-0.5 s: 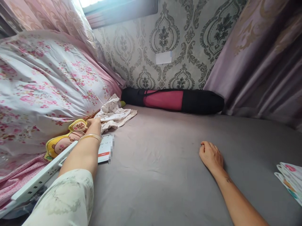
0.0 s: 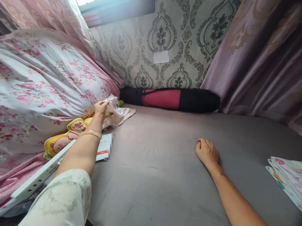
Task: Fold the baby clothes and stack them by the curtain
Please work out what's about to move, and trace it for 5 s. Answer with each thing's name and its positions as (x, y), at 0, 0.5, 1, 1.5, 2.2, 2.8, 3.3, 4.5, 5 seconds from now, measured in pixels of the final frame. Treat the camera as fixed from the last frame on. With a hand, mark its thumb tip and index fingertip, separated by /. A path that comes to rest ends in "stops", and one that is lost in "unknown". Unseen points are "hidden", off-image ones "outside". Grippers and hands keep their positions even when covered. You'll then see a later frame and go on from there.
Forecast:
white printed baby shirt: (113, 110) (145, 116) (171, 136) (179, 135) (201, 145) (200, 150) (195, 145) (196, 145) (194, 147)
left hand: (111, 100)/(108, 103) (140, 90)/(139, 91) (177, 113)/(175, 113) (177, 112)/(174, 115) (195, 129)/(186, 129) (204, 138)/(192, 132) (177, 128)/(175, 128) (183, 133)/(181, 133) (176, 126)/(173, 126)
right hand: (200, 143)/(198, 141) (200, 144)/(197, 142) (198, 137)/(194, 135) (173, 149)/(172, 141) (213, 141)/(214, 138) (203, 143)/(200, 138) (209, 140)/(208, 141) (212, 139)/(214, 142) (212, 141)/(211, 142)

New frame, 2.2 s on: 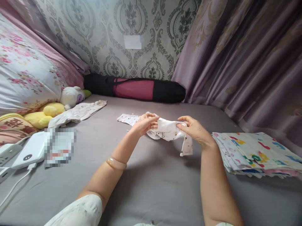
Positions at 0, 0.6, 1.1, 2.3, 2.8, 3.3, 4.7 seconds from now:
white printed baby shirt: (165, 129) (163, 133) (161, 130) (162, 130) (157, 128) (146, 135) (147, 133)
left hand: (162, 116)/(155, 116) (168, 123)/(161, 118) (148, 117)/(146, 116) (152, 120)/(151, 120) (143, 113)/(142, 113) (129, 99)/(127, 100) (138, 99)/(133, 99)
right hand: (176, 125)/(177, 122) (168, 127)/(167, 123) (173, 124)/(173, 125) (176, 123)/(178, 126) (174, 124)/(174, 125) (179, 108)/(179, 111) (177, 106)/(178, 108)

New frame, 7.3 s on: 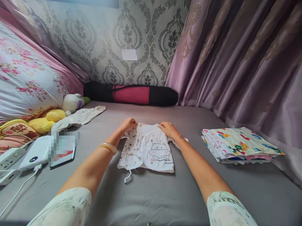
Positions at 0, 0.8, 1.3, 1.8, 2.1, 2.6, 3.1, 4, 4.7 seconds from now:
white printed baby shirt: (148, 148) (147, 142) (148, 134) (150, 133) (147, 132) stops
left hand: (138, 125)/(136, 127) (140, 119)/(138, 120) (141, 115)/(139, 116) (151, 119)/(151, 117) (159, 128)/(159, 127) (157, 131)/(156, 130) (161, 133)/(157, 128) (160, 134)/(157, 129) (116, 123)/(113, 124)
right hand: (159, 126)/(160, 128) (156, 123)/(157, 123) (155, 117)/(156, 118) (171, 116)/(170, 120) (181, 129)/(183, 133) (181, 131)/(182, 133) (184, 126)/(184, 124) (161, 124)/(163, 121) (150, 122)/(154, 118)

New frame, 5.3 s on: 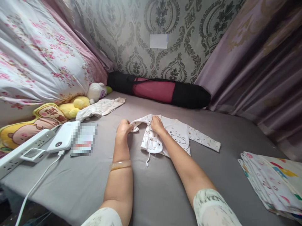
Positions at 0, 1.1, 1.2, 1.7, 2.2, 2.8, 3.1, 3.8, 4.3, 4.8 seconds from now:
right hand: (153, 120)/(151, 118) (149, 121)/(150, 116) (149, 121)/(149, 116) (148, 121)/(150, 116) (148, 121)/(150, 116) (148, 121)/(150, 116) (154, 116)/(155, 110) (161, 148)/(163, 145) (168, 146)/(167, 145) (175, 135)/(173, 134)

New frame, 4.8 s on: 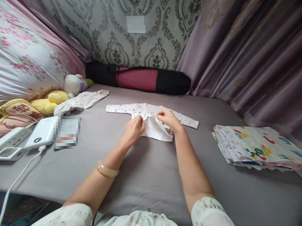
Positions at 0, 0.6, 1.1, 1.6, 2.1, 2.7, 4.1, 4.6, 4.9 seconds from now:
left hand: (142, 122)/(143, 123) (150, 129)/(152, 129) (161, 144)/(159, 136) (140, 128)/(141, 131) (132, 127)/(130, 126) (129, 127)/(130, 125) (141, 131)/(142, 132) (139, 135)/(143, 136) (137, 132)/(141, 134)
right hand: (157, 117)/(156, 117) (154, 119)/(151, 119) (150, 125)/(148, 127) (152, 111)/(151, 113) (150, 113)/(150, 111) (153, 109)/(151, 109) (146, 130)/(146, 127) (146, 131)/(143, 132) (145, 138)/(142, 135)

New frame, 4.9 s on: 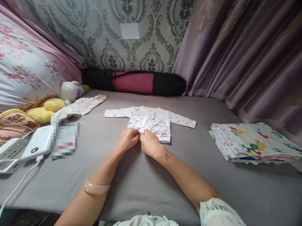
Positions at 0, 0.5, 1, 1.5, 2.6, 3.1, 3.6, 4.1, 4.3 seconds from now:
left hand: (136, 135)/(141, 137) (147, 133)/(147, 132) (146, 133)/(147, 134) (150, 137)/(150, 129) (149, 136)/(150, 131) (149, 137)/(150, 131) (145, 132)/(140, 125) (133, 126)/(133, 124) (127, 126)/(126, 128)
right hand: (144, 141)/(141, 138) (166, 141)/(162, 138) (168, 138)/(165, 142) (153, 129)/(156, 121) (152, 113)/(151, 112) (148, 110)/(148, 110) (137, 112)/(140, 108) (151, 112)/(152, 107) (152, 123)/(154, 117)

